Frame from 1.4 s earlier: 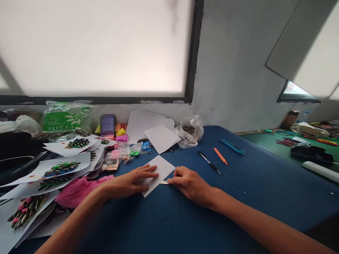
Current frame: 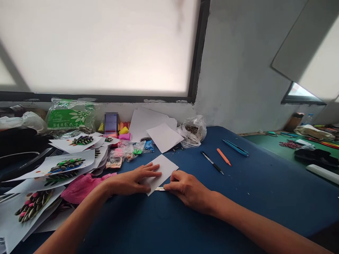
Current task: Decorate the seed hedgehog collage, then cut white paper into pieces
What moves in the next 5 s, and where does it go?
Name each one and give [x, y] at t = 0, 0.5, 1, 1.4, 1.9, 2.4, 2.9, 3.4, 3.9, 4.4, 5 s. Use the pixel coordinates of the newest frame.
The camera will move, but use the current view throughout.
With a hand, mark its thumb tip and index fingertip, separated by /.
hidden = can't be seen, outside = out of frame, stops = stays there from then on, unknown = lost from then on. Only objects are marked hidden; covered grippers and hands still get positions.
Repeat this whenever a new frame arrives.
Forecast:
metal craft knife: [163, 189] [161, 191] [160, 193] [159, 199] [194, 165] [207, 171] stops
small folded white paper: [158, 174] [158, 174] [159, 175] [158, 175] [159, 174] [157, 175] [160, 164] [147, 153] [144, 150] [151, 149] [160, 149]
white paper sheet with torn edge: [165, 138] [165, 138] [165, 138] [165, 138] [165, 138] [165, 138] [165, 138] [166, 137] [173, 132] [164, 149] [157, 177]
left hand: [150, 191]/[163, 175] [150, 190]/[164, 175] [149, 190]/[163, 175] [149, 189]/[162, 175] [152, 176]/[156, 167] [148, 173]/[144, 172] [154, 164]/[151, 162] [138, 155]/[136, 155] [135, 155]/[132, 148] [143, 159]/[146, 139] [151, 180]/[153, 187]
right hand: [169, 189]/[164, 192] [168, 192]/[164, 196] [167, 194]/[162, 197] [167, 196]/[162, 198] [198, 166]/[194, 166] [172, 167]/[176, 165] [170, 158]/[170, 153] [176, 142]/[173, 143] [179, 132]/[176, 131] [174, 159]/[164, 160] [168, 180]/[161, 170]

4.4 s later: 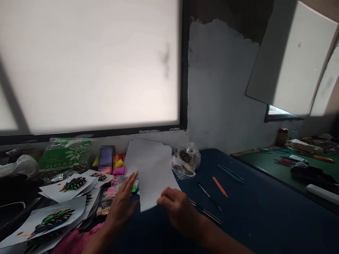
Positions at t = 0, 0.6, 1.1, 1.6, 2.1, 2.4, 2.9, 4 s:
small folded white paper: [145, 186] [154, 185] stops
white paper sheet with torn edge: [158, 185] [150, 221] [148, 227] [149, 232] [154, 245] [156, 247] [155, 243] [160, 248]
left hand: [136, 198]/[139, 174] [142, 229]/[146, 237] [133, 214]/[130, 203] [147, 219]/[142, 212] [148, 226]/[140, 229] [147, 240]/[142, 234] [153, 230]/[149, 227] [162, 228]/[157, 241]
right hand: [167, 199]/[156, 202] [160, 229]/[153, 215] [164, 228]/[163, 231] [168, 227]/[168, 227] [169, 221]/[171, 225] [170, 224]/[171, 223] [164, 217]/[165, 218] [164, 207]/[165, 214]

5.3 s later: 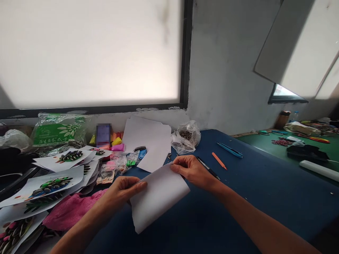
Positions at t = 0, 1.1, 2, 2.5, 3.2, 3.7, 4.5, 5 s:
white paper sheet with torn edge: [158, 197] [151, 219] [141, 207] [142, 208] [149, 212] stops
left hand: [152, 182]/[147, 194] [156, 194]/[147, 204] [144, 186]/[136, 196] [138, 186]/[136, 196] [154, 201]/[153, 178] [159, 210]/[156, 182] unknown
right hand: [168, 166]/[171, 173] [161, 185]/[163, 190] [140, 221]/[144, 186] [141, 233]/[145, 192] [142, 234]/[148, 187] [165, 206]/[163, 184] [166, 235]/[157, 204] outside/[152, 226]

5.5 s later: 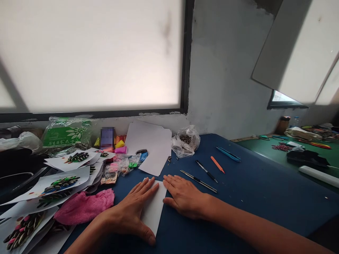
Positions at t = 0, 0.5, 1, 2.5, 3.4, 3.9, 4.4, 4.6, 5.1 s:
small folded white paper: [155, 162] [155, 162] [155, 162] [155, 162] [155, 162] [155, 155] [157, 155] [158, 155] [161, 148]
white paper sheet with torn edge: [150, 210] [150, 209] [145, 208] [151, 207] [154, 209] [157, 211] [158, 209] stops
left hand: [154, 243]/[159, 184] [155, 241]/[155, 182] [139, 186]/[133, 193] [169, 212]/[164, 187] [157, 202]/[155, 187] [147, 195]/[145, 197] [150, 196]/[146, 196] [149, 196]/[147, 196] [147, 196]/[150, 189]
right hand: [162, 202]/[161, 182] [160, 207]/[161, 183] [160, 207]/[156, 186] [153, 206]/[152, 184] [162, 188]/[159, 179] [147, 173]/[150, 167] unknown

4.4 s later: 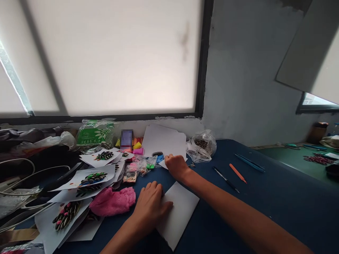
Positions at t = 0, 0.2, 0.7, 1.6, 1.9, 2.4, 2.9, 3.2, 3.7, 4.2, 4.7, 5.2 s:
metal craft knife: [217, 189] [217, 189] [217, 189] [208, 183] [205, 181] [209, 186] [202, 182] [202, 182] [195, 189] stops
small folded white paper: [173, 159] [173, 159] [176, 152] [177, 155] stops
white paper sheet with torn edge: [176, 214] [176, 213] [175, 213] [166, 204] [166, 205] [168, 205] [166, 195] [166, 194] [164, 197] [164, 193] [162, 193] [161, 194]
left hand: [168, 200]/[163, 199] [167, 200]/[164, 199] [164, 199]/[167, 192] [162, 185]/[164, 184] [164, 193]/[159, 190] [162, 193]/[161, 188] [160, 182]/[165, 182] [160, 179]/[160, 185] [160, 181]/[162, 180] [175, 195]/[180, 184] [178, 201]/[186, 189] [179, 196]/[185, 189]

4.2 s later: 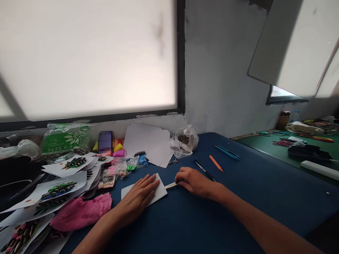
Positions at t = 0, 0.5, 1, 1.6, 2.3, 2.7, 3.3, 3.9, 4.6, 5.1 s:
left hand: [155, 192]/[161, 181] [158, 198]/[166, 185] [159, 193]/[166, 185] [158, 197]/[167, 186] [158, 196]/[167, 187] [157, 197]/[167, 187] [157, 197]/[167, 186] [157, 197]/[164, 182] stops

